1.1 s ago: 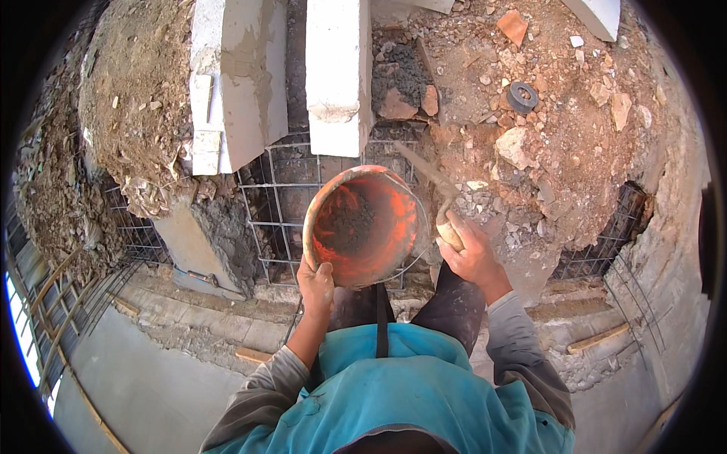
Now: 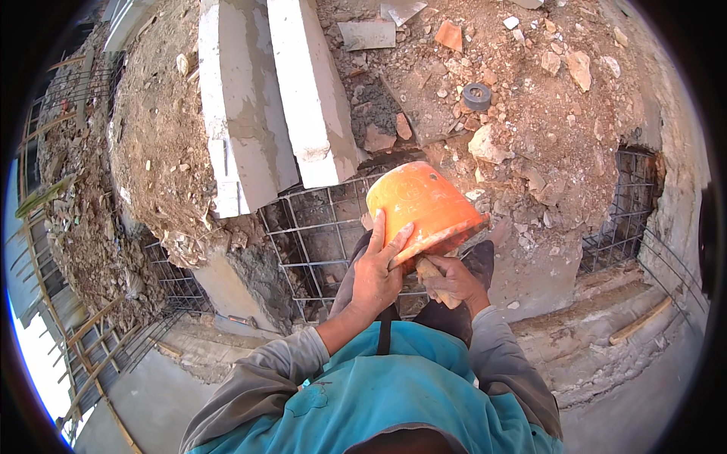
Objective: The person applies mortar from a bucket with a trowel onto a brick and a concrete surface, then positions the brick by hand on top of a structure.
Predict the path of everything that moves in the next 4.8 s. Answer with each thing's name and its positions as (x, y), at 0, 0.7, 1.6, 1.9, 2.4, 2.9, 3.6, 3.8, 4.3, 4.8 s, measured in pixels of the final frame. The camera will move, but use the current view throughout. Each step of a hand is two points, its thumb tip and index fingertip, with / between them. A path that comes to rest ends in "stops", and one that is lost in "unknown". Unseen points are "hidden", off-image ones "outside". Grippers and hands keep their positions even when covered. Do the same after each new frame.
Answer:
orange mortar bucket: (424, 211) (349, 250) (447, 171) (471, 189) (370, 231) (457, 157) outside outside outside outside
wooden-handled trowel: (432, 274) (408, 152) (515, 209) (492, 261) (412, 162) (550, 282) (547, 321) (545, 303) (527, 259) (538, 65)
left hand: (391, 259)/(406, 223) (330, 286)/(325, 269) (448, 217)/(454, 176) (462, 242)/(487, 211) (346, 264)/(341, 245) (436, 185)/(433, 174) unknown
right hand: (426, 284)/(417, 265) (399, 189)/(412, 168) (502, 226)/(508, 198) (465, 261)/(465, 235) (409, 205)/(423, 175) (516, 291)/(526, 283) (514, 301)/(520, 300) (512, 284)/(518, 283) (512, 262)/(518, 257) (570, 131)/(567, 122)

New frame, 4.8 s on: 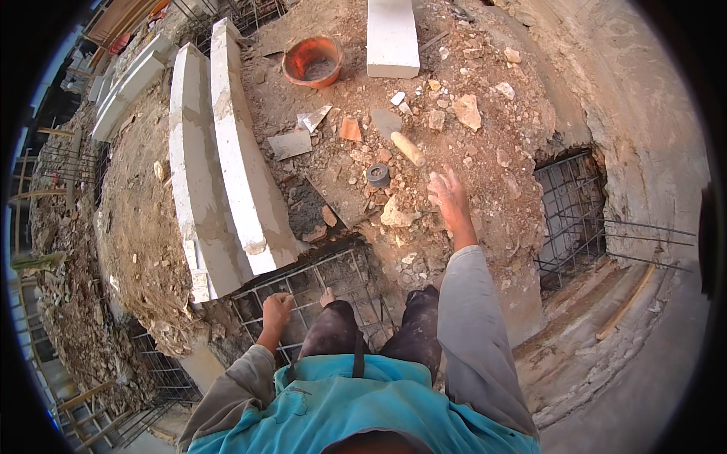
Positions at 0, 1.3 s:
wooden-handled trowel: (396, 135) (396, 65)
left hand: (292, 299)/(289, 297) (461, 132)/(425, 130)
right hand: (435, 176)/(443, 169) (602, 130)/(601, 138)

